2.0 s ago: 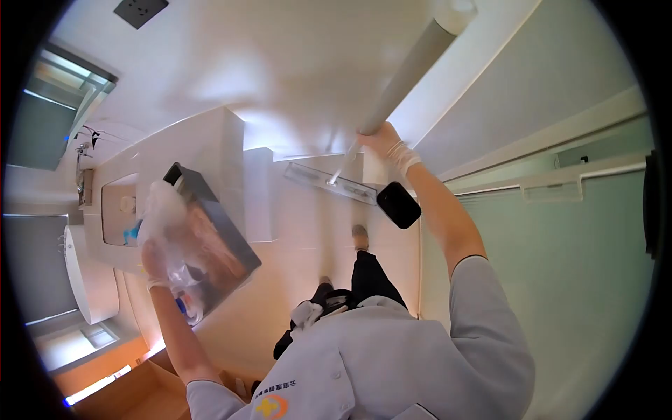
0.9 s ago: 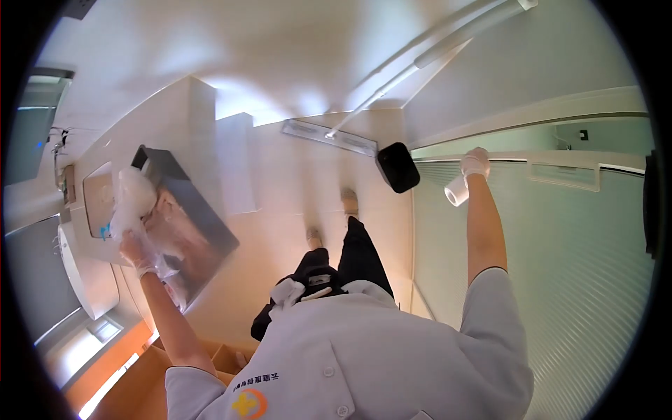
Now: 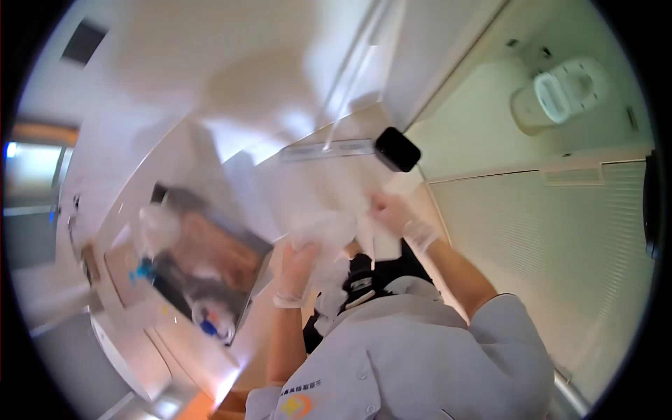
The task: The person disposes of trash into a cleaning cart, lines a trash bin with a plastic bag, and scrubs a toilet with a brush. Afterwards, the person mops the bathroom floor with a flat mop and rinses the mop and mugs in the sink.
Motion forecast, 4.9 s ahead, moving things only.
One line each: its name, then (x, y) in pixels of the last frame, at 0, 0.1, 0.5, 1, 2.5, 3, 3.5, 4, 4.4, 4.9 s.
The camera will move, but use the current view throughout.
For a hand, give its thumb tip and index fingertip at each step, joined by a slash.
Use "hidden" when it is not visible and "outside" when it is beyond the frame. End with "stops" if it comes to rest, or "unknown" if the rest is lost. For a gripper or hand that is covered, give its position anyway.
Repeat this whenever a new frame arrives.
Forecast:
black trash bin: (397, 150) (397, 150) (397, 150) (399, 146) (520, 87) (473, 83) (423, 113) stops
clear plastic bin liner: (320, 233) (351, 238) (396, 205) (417, 187) (490, 95) (474, 101) (447, 111) (485, 96) (524, 101) (524, 95)
toilet paper roll: (383, 236) (376, 251) hidden hidden hidden hidden hidden hidden (569, 105) (619, 107)
left hand: (315, 250)/(318, 236) (338, 245)/(340, 231) (391, 202)/(390, 199) (413, 183)/(410, 183) (489, 90)/(488, 93) (474, 97)/(468, 98) (447, 109)/(441, 107) (486, 95)/(482, 94) (524, 95)/(520, 95) (532, 86)/(527, 86)
right hand: (373, 210)/(369, 190) (360, 219)/(353, 197) (381, 184)/(377, 177) (408, 167)/(408, 168) (546, 90)/(542, 89) (485, 80)/(485, 82) (435, 122)/(434, 122) (485, 104)/(477, 105) (569, 116)/(567, 116) (625, 121)/(623, 123)

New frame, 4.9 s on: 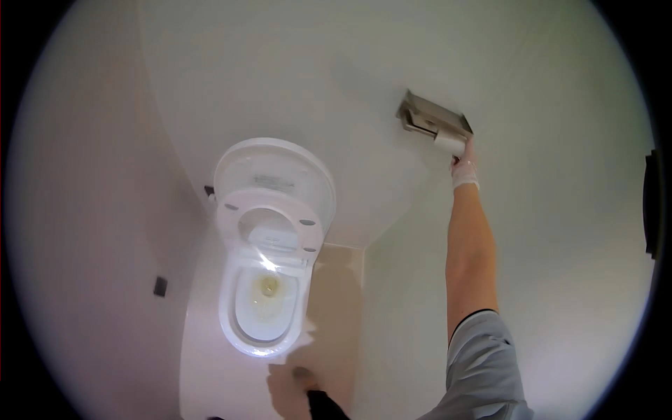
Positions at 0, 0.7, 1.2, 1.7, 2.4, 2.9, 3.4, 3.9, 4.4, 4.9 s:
toilet paper roll: (449, 143) (411, 143) (411, 143) (411, 143) hidden hidden hidden hidden hidden hidden
left hand: (243, 412)/(240, 407) outside unknown
right hand: (470, 137)/(462, 142) outside outside unknown

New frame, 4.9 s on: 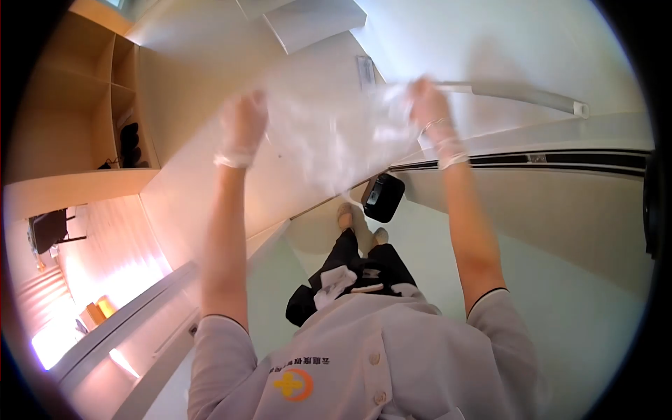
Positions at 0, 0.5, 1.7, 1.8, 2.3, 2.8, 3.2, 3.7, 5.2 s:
black trash bin: (383, 197) (383, 197) (383, 197) (383, 197) (383, 197) (384, 200) (377, 206) (363, 168) (355, 166)
clear plastic bin liner: (336, 134) (359, 202) (403, 215) (398, 214) (374, 200) (383, 196) (377, 205) (362, 168) (354, 172)
left hand: (262, 106)/(257, 111) (299, 190)/(297, 187) (387, 246)/(393, 244) (378, 239)/(383, 240) (353, 203)/(349, 199) (382, 186)/(381, 174) (361, 215)/(358, 210) (354, 189)/(350, 182) (356, 199)/(358, 194)
right hand: (410, 104)/(410, 106) (407, 164)/(408, 162) (405, 200)/(408, 196) (394, 201)/(395, 197) (378, 196)/(375, 194) (395, 189)/(401, 183) (389, 210)/(387, 208) (379, 172)/(379, 170) (373, 198)/(371, 200)

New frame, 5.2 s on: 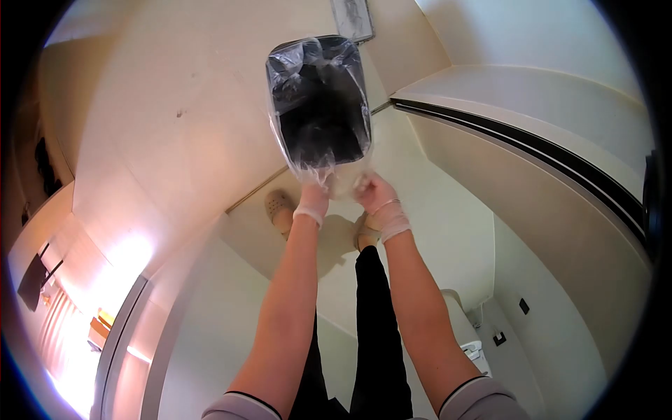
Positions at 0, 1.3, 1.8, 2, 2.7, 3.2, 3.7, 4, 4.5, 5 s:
black trash bin: (319, 105) (282, 164) (303, 163) (296, 163) (276, 169) (380, 89) (380, 68) stops
clear plastic bin liner: (319, 118) (277, 180) (312, 223) (295, 217) (264, 178) (381, 85) (389, 66) stops
left hand: (329, 177)/(331, 165) (295, 237)/(294, 232) (309, 202)/(306, 205) (303, 179)/(303, 172) (220, 161)/(226, 141) (371, 38)/(369, 14) (138, 272)/(144, 257) (42, 281)/(53, 272) unknown
right hand: (365, 172)/(361, 177) (287, 276)/(285, 274) (314, 208)/(311, 199) (312, 191)/(307, 183) (327, 184)/(323, 183) (380, 141)/(382, 135) (375, 188)/(381, 194) unknown

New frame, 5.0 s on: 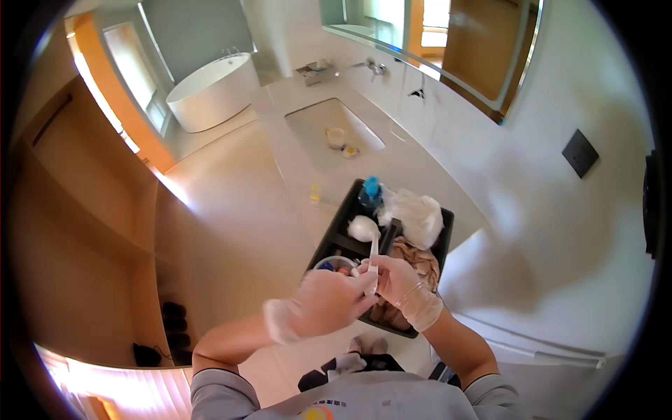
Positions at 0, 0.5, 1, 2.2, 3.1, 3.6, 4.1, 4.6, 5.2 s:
white toilet brush: (373, 250) (370, 246) (363, 247) (433, 366) outside hidden outside hidden outside
left hand: (356, 285)/(362, 265) (382, 180)/(383, 177) (386, 180)/(389, 180) (489, 169)/(498, 145) unknown
right hand: (377, 253)/(365, 259) (369, 284)/(356, 279) (355, 285)/(343, 279) (408, 406)/(395, 396) outside unknown

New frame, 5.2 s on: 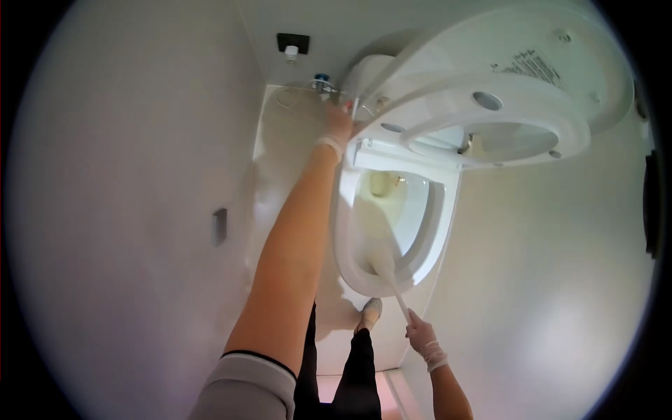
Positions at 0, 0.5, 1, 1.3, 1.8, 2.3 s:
white toilet brush: (393, 283) (442, 212) (412, 227) (448, 238) (413, 297) (418, 256)
left hand: (347, 107)/(337, 102) (290, 201)/(280, 178) outside unknown
right hand: (411, 326)/(410, 311) (457, 251)/(458, 232) (430, 241)/(426, 230) (466, 265)/(464, 251) (435, 316)/(432, 305) (444, 262)/(445, 260)

